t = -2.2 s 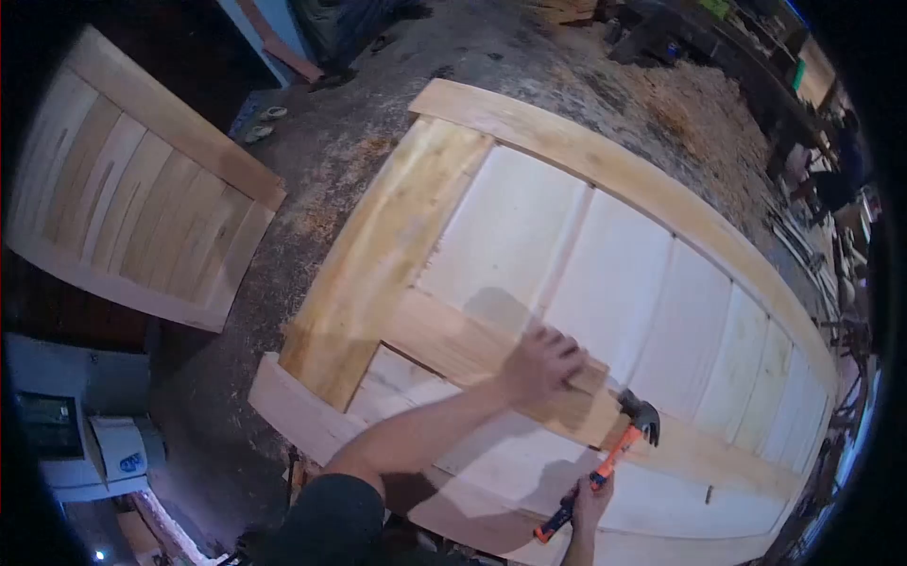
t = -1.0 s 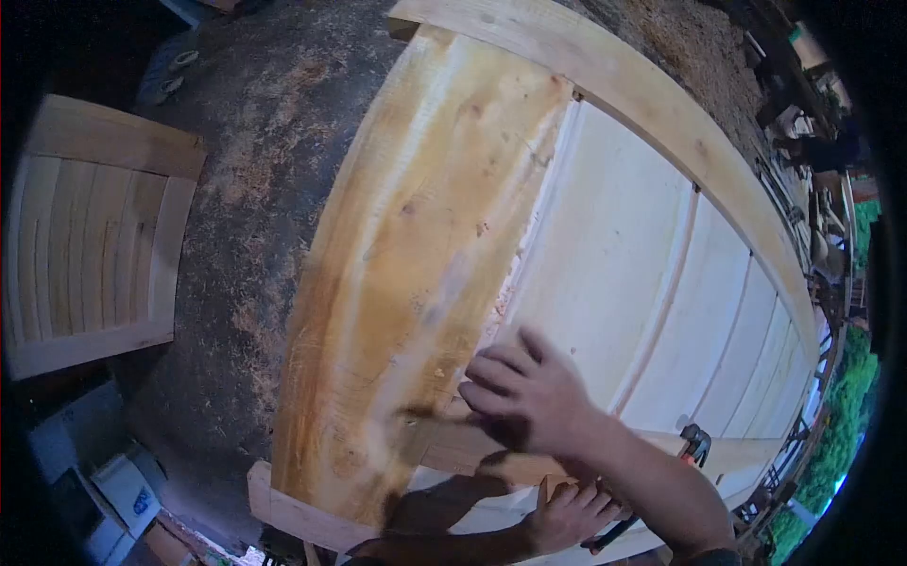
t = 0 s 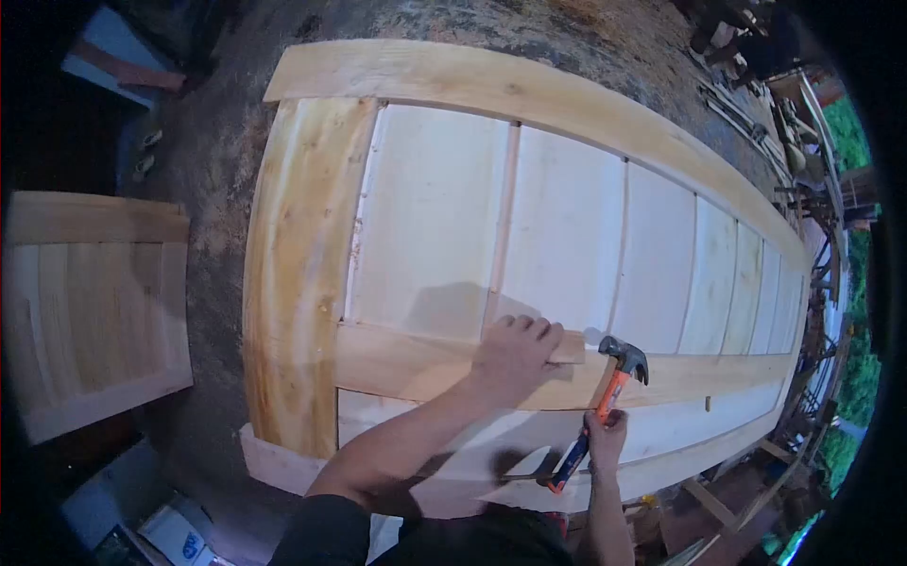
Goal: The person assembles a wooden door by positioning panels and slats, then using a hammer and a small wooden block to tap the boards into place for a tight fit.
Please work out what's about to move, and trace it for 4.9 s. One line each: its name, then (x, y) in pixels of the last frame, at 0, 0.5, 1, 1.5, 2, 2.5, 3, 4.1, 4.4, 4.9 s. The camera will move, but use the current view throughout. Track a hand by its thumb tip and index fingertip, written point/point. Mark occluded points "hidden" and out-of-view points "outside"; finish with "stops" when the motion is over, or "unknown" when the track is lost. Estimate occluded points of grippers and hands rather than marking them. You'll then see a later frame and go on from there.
claw hammer with orange and blue handle: (601, 410) (655, 443) (722, 440) (718, 447) (614, 446) (608, 439) (606, 439) (657, 438) (700, 426) (703, 424)
wooden tapping block: (556, 345) (552, 346) (550, 346) (550, 346) (556, 386) (514, 445) (493, 443) (657, 365) (649, 351) (649, 353)
left hand: (560, 373)/(553, 335) (555, 367)/(553, 336) (547, 362)/(549, 333) (545, 365)/(541, 341) (547, 398)/(557, 379) (519, 460)/(530, 440) (527, 462)/(530, 440) (655, 383)/(666, 355) (650, 370)/(652, 344) (650, 361)/(652, 344)
right hand: (592, 414)/(604, 413) (644, 434)/(645, 430) (716, 429)/(710, 438) (709, 433)/(710, 432) (596, 445)/(603, 443) (595, 435)/(599, 437) (600, 432)/(603, 439) (639, 442)/(643, 439) (690, 422)/(693, 421) (693, 419)/(698, 418)

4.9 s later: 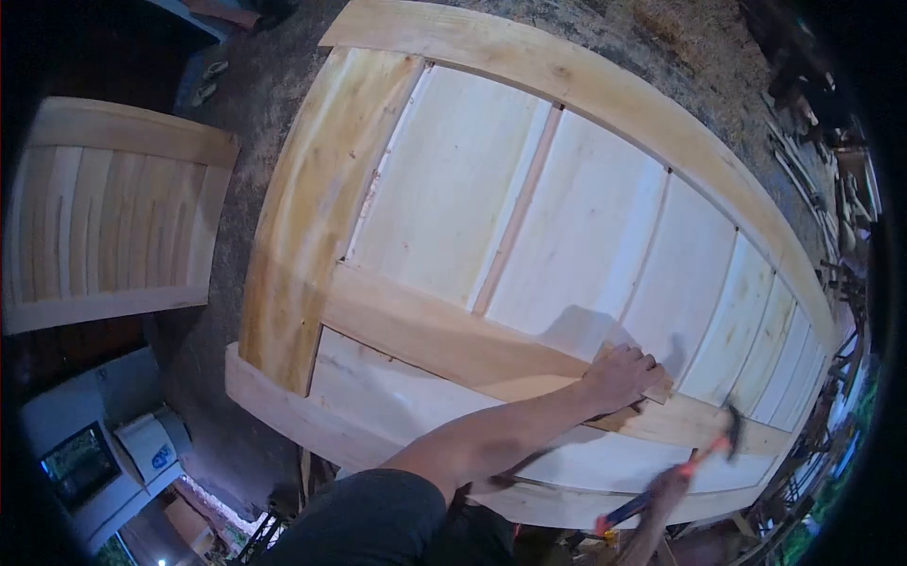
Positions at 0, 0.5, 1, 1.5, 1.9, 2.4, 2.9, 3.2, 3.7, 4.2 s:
claw hammer with orange and blue handle: (680, 475) (655, 465) (657, 514) (616, 500) (621, 508) (639, 511) (711, 499) (716, 480) (702, 470) (685, 499)
wooden tapping block: (645, 379) (648, 380) (653, 379) (700, 475) (692, 500) (680, 462) (733, 408) (731, 412) (723, 412) (729, 451)
left hand: (643, 388)/(651, 371) (643, 390)/(651, 374) (645, 397)/(653, 371) (650, 417)/(668, 397) (659, 447)/(671, 428) (661, 435)/(665, 408) (716, 408)/(724, 388) (710, 422)/(717, 397) (709, 416)/(714, 396) (690, 454)/(702, 433)
right hand: (673, 467)/(678, 467) (638, 473)/(648, 469) (654, 509)/(652, 514) (606, 494)/(607, 494) (601, 505)/(603, 499) (625, 520)/(629, 514) (703, 506)/(703, 506) (712, 478)/(713, 480) (696, 475)/(699, 476) (677, 502)/(679, 501)

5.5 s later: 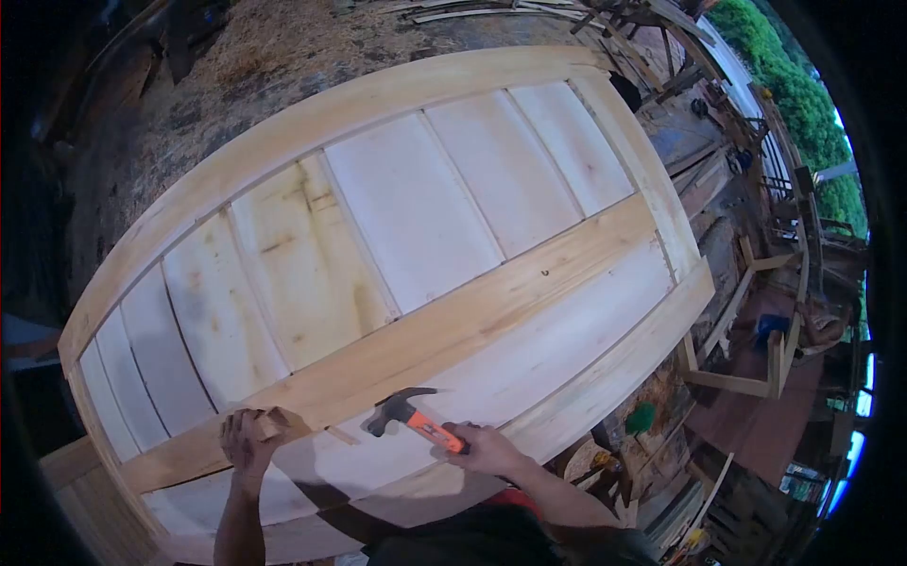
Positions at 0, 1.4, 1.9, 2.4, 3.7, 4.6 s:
claw hammer with orange and blue handle: (442, 436) (609, 304) stops
wooden tapping block: (266, 423) (345, 389) (334, 396) (339, 403) stops
left hand: (281, 431)/(256, 414) (367, 385)/(343, 385) (358, 394)/(315, 391) (584, 204)/(582, 179) (627, 177)/(634, 169) (601, 242)/(590, 214)
right hand: (442, 456)/(444, 431) (620, 245)/(626, 219) (621, 247)/(624, 223) (625, 249)/(625, 230) (627, 242)/(625, 225) (629, 251)/(630, 230)

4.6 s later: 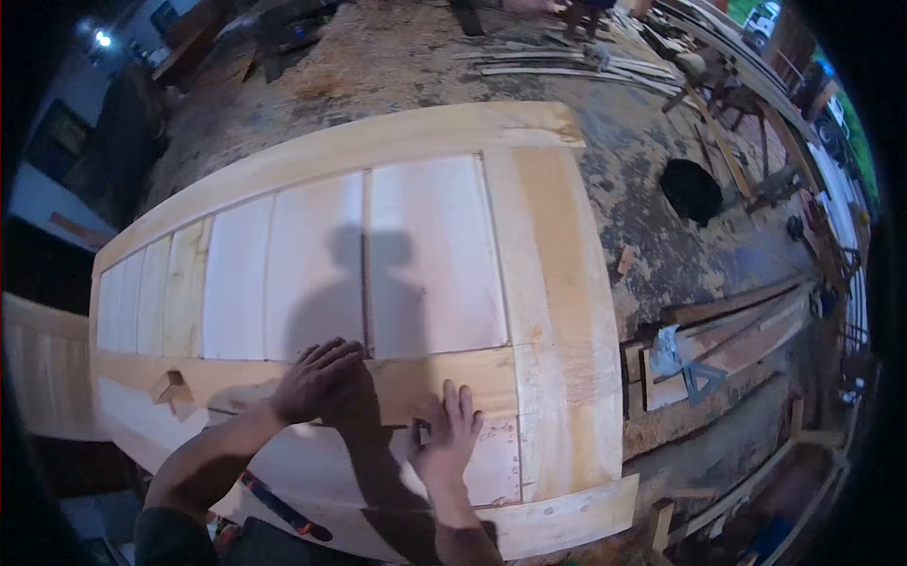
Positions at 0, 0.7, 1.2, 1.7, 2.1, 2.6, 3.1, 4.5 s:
claw hammer with orange and blue handle: (269, 499) (269, 499) (269, 499) (260, 484) (268, 478) (286, 479) (273, 502) (414, 456)
wooden tapping block: (169, 386) (169, 386) (169, 386) (169, 386) (169, 386) (162, 393) (179, 388) (314, 351)
left hand: (351, 393)/(357, 354) (222, 446)/(204, 420) (226, 444)/(206, 422) (219, 444)/(202, 421) (212, 447)/(202, 422) (154, 409)/(148, 393) (158, 400)/(162, 375) (277, 360)/(282, 340)
right hand: (413, 425)/(429, 399) (410, 419)/(425, 401) (409, 419)/(419, 403) (285, 469)/(282, 444) (237, 484)/(235, 459) (228, 471)/(230, 456) (212, 488)/(225, 479) (320, 443)/(332, 437)

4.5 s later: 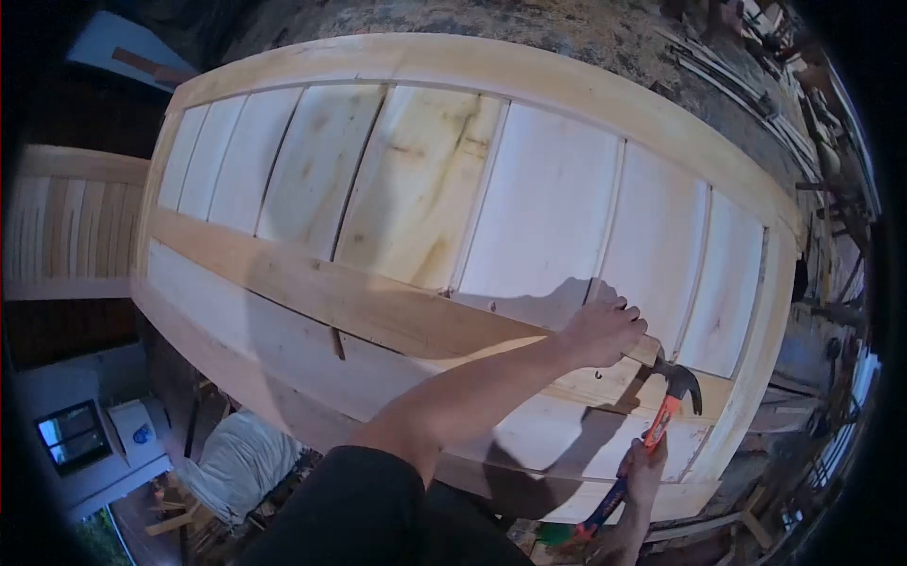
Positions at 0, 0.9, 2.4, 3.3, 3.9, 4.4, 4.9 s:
claw hammer with orange and blue handle: (651, 441) (646, 437) (657, 445) (656, 435) (707, 450) (745, 467) (682, 471)
wooden tapping block: (635, 342) (636, 343) (616, 341) (617, 340) (703, 369) (707, 367) (701, 385)
left hand: (615, 349)/(629, 331) (617, 347)/(627, 332) (620, 361)/(633, 331) (625, 361)/(636, 330) (704, 385)/(716, 357) (703, 379)/(712, 361) (697, 401)/(710, 379)
right hand: (639, 439)/(644, 432) (630, 440)/(642, 431) (654, 443)/(665, 431) (647, 443)/(654, 437) (704, 453)/(706, 448) (741, 461)/(748, 453) (674, 474)/(682, 466)

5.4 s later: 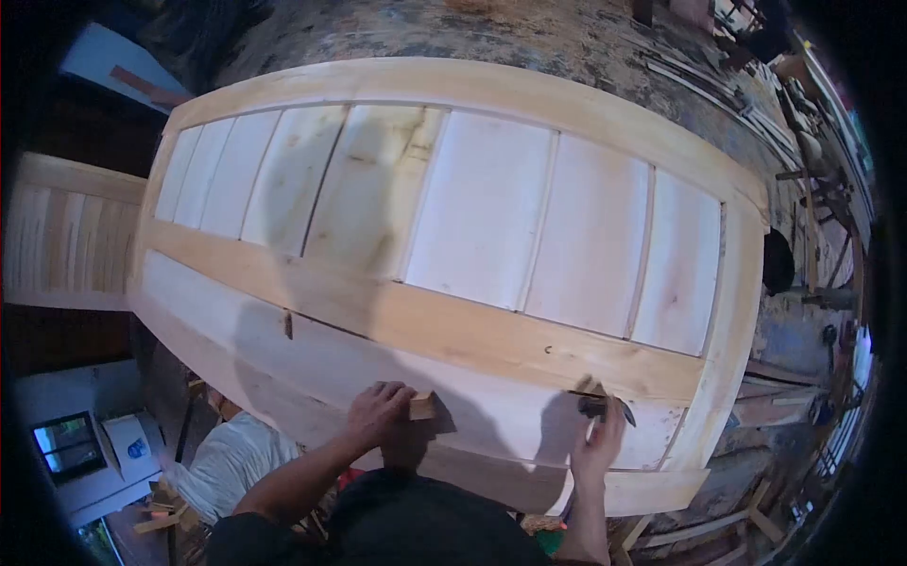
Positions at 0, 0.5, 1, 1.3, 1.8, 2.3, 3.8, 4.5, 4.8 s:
claw hammer with orange and blue handle: (599, 429) (594, 447) (444, 451) (341, 388) (341, 388) (341, 388) (341, 388) (367, 395) (354, 399)
wooden tapping block: (411, 405) (409, 404) (225, 329) (203, 316) (196, 313) (198, 312) (184, 309) (164, 211) (166, 217)
small thin wooden strip: (288, 324) (288, 324) (288, 324) (288, 324) (288, 324) (253, 321) (230, 316) stops
left hand: (407, 417)/(411, 393) (411, 423)/(413, 396) (227, 343)/(225, 324) (208, 326)/(201, 309) (196, 322)/(194, 307) (197, 323)/(201, 303) (176, 310)/(186, 300) (162, 220)/(167, 203) (164, 226)/(170, 209)
right hand: (585, 420)/(610, 397) (587, 443)/(620, 434) (430, 458)/(441, 453) (276, 349)/(294, 332) (288, 337)/(304, 325) (252, 326)/(254, 320) (232, 319)/(233, 306) (360, 391)/(384, 389) (351, 400)/(366, 404)

